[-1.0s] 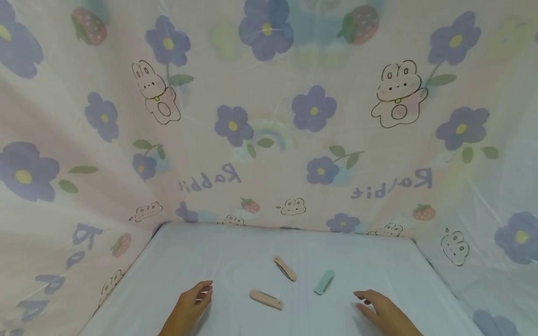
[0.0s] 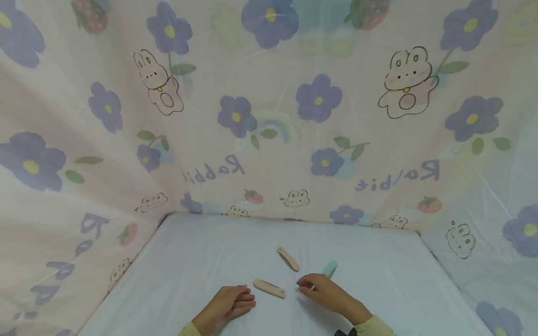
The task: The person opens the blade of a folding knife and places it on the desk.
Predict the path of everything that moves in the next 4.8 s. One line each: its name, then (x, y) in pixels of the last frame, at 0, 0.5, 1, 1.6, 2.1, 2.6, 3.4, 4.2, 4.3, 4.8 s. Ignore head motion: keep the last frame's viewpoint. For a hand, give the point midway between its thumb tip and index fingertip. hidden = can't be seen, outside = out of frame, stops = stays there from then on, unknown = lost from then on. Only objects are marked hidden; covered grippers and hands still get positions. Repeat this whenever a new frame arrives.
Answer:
peach folding knife with straight handle: (269, 288) (269, 288) (268, 287) (270, 290) (271, 284) (276, 283) (281, 285) (281, 295) (280, 294) (277, 289)
left hand: (250, 294) (251, 289) (259, 287) (267, 285) (271, 275) (278, 274) (281, 278) (284, 283) (283, 283) (277, 279)
right hand: (301, 290) (280, 283) (273, 286) (273, 289) (277, 281) (283, 280) (290, 281) (289, 287) (290, 287) (295, 284)

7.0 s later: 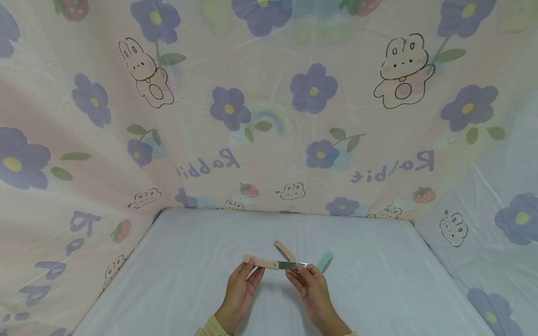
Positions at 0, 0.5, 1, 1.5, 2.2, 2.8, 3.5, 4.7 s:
peach folding knife with straight handle: (269, 264) (266, 264) (261, 265) (253, 260) (243, 252) (244, 249) stops
left hand: (255, 260) (252, 261) (245, 262) (237, 260) (228, 254) (230, 252) stops
right hand: (301, 268) (297, 269) (290, 270) (282, 263) (269, 257) (268, 253) stops

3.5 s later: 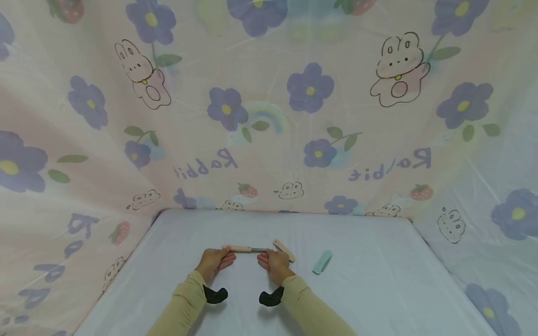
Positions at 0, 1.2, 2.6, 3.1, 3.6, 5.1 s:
left hand: (231, 251) (232, 251) (278, 255) (279, 253) (280, 253) (287, 258)
right hand: (268, 252) (268, 252) (297, 247) (295, 251) (294, 252) (291, 254)

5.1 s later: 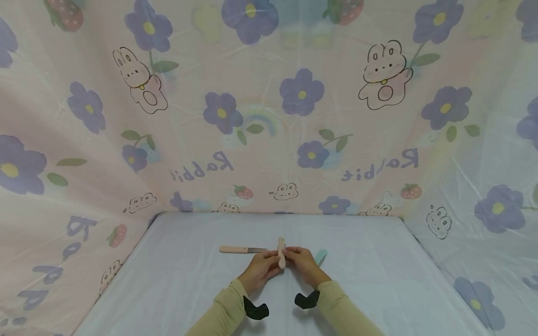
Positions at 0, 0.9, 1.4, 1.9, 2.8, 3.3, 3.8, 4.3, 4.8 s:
peach folding knife with curved handle: (282, 254) (277, 265) (276, 268) (276, 268) (276, 269) (275, 271) (272, 272) (269, 274) (269, 280)
left hand: (282, 257) (278, 268) (276, 271) (276, 272) (277, 276) (275, 278) (270, 280) (263, 283) (260, 287)
right hand: (286, 252) (281, 269) (279, 273) (282, 274) (281, 281) (283, 282) (285, 286) (287, 289) (294, 292)

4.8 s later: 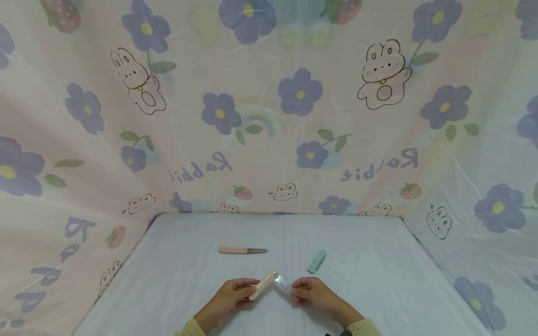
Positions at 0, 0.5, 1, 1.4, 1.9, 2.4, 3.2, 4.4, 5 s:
peach folding knife with curved handle: (268, 281) (269, 284) (269, 292) (270, 300) (270, 310) (271, 294) (262, 277) (243, 264) (241, 261)
left hand: (259, 288) (259, 292) (257, 298) (256, 303) (254, 309) (255, 292) (241, 274) (223, 262) (221, 258)
right hand: (294, 293) (298, 294) (298, 299) (300, 305) (299, 312) (300, 296) (292, 282) (269, 269) (267, 265)

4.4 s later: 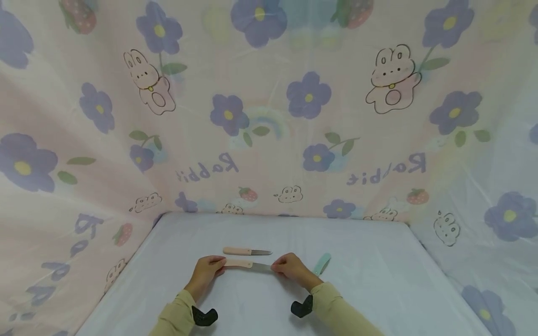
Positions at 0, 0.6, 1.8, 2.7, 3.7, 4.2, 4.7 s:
left hand: (227, 262) (226, 258) (225, 259) (223, 258) (294, 254) (316, 263) (322, 264)
right hand: (274, 271) (272, 267) (271, 266) (273, 264) (333, 264) (340, 271) (332, 268)

